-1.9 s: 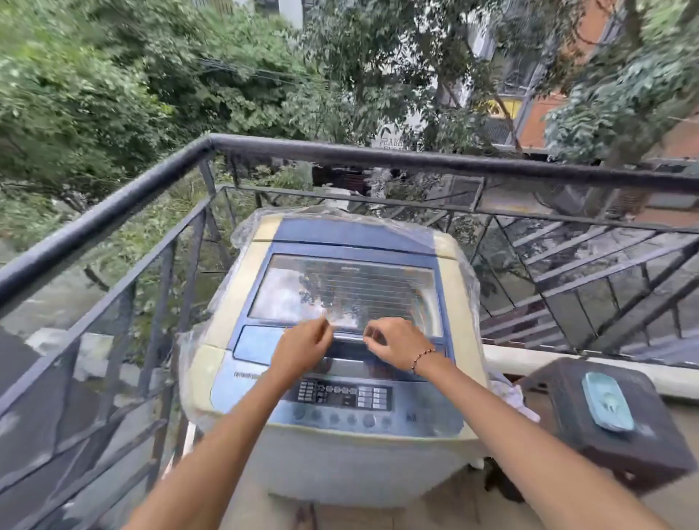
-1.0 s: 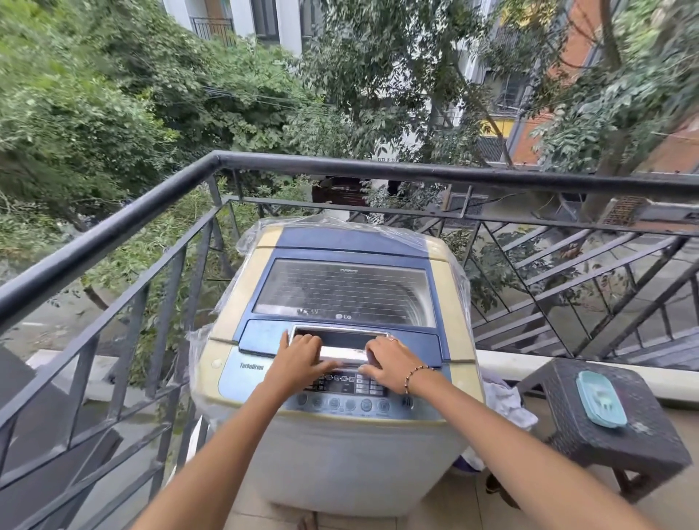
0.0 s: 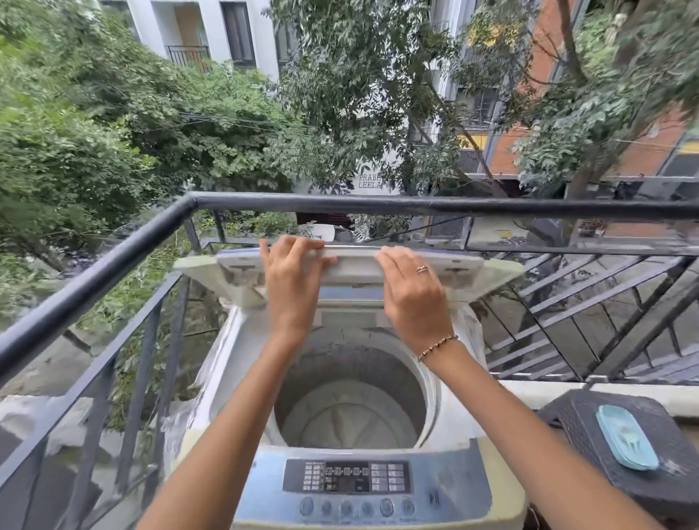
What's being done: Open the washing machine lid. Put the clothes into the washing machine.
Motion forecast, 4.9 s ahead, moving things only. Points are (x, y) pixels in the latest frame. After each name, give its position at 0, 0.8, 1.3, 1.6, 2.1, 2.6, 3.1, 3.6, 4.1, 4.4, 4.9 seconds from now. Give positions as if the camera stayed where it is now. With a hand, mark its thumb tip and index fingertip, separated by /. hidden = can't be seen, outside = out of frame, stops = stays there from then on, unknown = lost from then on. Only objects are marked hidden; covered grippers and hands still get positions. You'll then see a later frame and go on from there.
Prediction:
washing machine lid with glass window: (349, 275) (349, 244) (350, 243) (350, 244) (353, 246) (354, 248) (335, 247) stops
smooth white garment: (524, 447) (524, 447) (524, 447) (524, 447) (524, 447) (524, 447) (524, 447) (524, 447) (524, 447) (524, 447) (506, 427)
left hand: (331, 253)/(319, 249) (331, 180)/(326, 181) (324, 176)/(327, 179) (324, 175)/(327, 179) (326, 178)/(328, 172) (325, 193)/(327, 175) (339, 232)/(344, 230) (398, 300)/(400, 292) (517, 324)/(517, 318) (541, 367)/(543, 362) (507, 433)/(509, 432)
right hand: (395, 277)/(382, 252) (384, 201)/(374, 166) (379, 197)/(374, 163) (375, 200)/(375, 164) (373, 210)/(379, 171) (374, 218)/(384, 179) (380, 251)/(386, 214) (426, 303)/(430, 274) (540, 332)/(541, 317) (551, 388)/(550, 386) (508, 443)/(502, 436)

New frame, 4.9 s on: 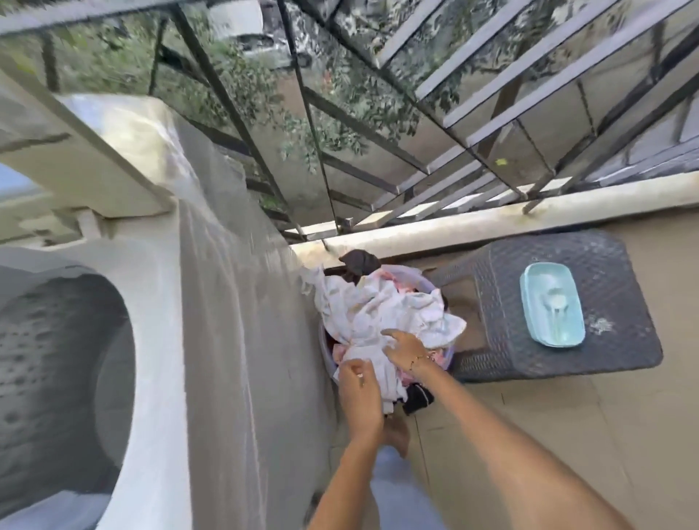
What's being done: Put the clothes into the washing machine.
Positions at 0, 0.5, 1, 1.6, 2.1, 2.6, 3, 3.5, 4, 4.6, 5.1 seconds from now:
smooth white garment: (388, 322) (381, 332) (389, 330) (352, 243) outside outside (94, 471) stops
fluffy white towel: (324, 293) (324, 293) (324, 293) (324, 293) (324, 293) (324, 293) (324, 293) (324, 293) (324, 293) (358, 305) (357, 302)
left hand: (364, 362)/(367, 360) (351, 370)/(355, 377) (385, 312)/(376, 315) (291, 280)/(322, 249) outside outside outside (56, 363)/(92, 349) (374, 335)/(371, 335) (358, 329)/(331, 311) (367, 316)/(362, 325)
right hand: (385, 346)/(383, 332) (384, 340)/(394, 336) (408, 324)/(392, 325) (421, 243)/(405, 216) outside outside (9, 392)/(11, 381) (226, 305)/(189, 316) (427, 315)/(420, 326) (396, 338)/(393, 344) (401, 346)/(400, 349)

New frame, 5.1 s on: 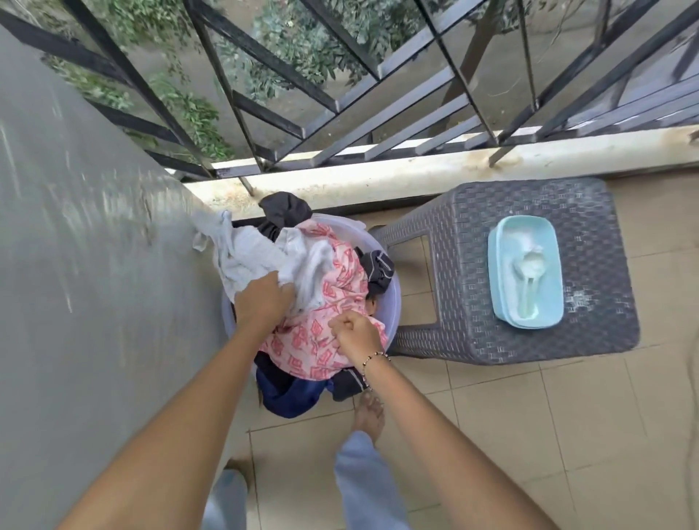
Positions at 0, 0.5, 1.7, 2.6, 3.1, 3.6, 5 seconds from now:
fluffy white towel: (273, 260) (301, 313) (299, 325) hidden hidden hidden hidden
pink patterned garment: (322, 322) (322, 322) (322, 322) (322, 322) (322, 322) (322, 322) (330, 308)
left hand: (285, 280)/(279, 293) (293, 332)/(289, 343) (217, 289)/(234, 304) unknown
right hand: (330, 321)/(327, 326) (328, 275)/(352, 279) (323, 296)/(321, 282) unknown

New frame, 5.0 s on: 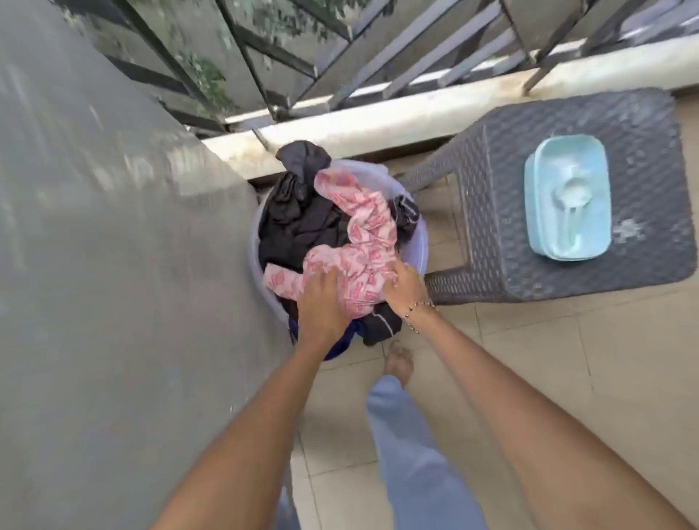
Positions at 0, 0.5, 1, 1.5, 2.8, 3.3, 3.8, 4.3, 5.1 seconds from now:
pink patterned garment: (355, 257) (365, 256) (376, 232) (254, 180) outside stops
left hand: (346, 302)/(330, 263) (361, 274)/(350, 276) (325, 208)/(360, 204) unknown
right hand: (390, 281)/(387, 268) (396, 228)/(379, 238) (434, 229)/(429, 238) unknown

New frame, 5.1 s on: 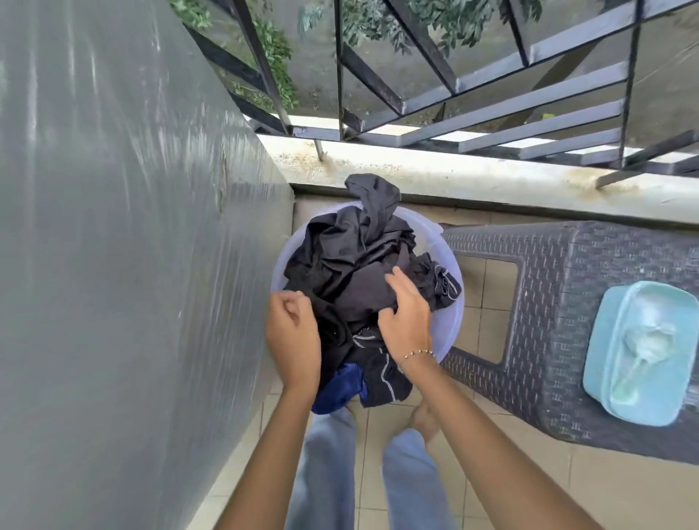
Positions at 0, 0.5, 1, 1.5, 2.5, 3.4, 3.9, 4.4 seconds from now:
black garment with white piping: (374, 355) (374, 355) (378, 336) (370, 328) hidden hidden outside outside
dark grey shorts with elastic waist: (366, 290) (351, 301) (328, 287) (328, 287) hidden hidden hidden hidden
left hand: (299, 294)/(308, 310) (328, 304)/(343, 300) (290, 303)/(311, 295) (345, 318)/(373, 335) unknown
right hand: (393, 311)/(384, 274) (360, 343)/(391, 281) (392, 318)/(392, 308) (382, 349)/(386, 351) unknown

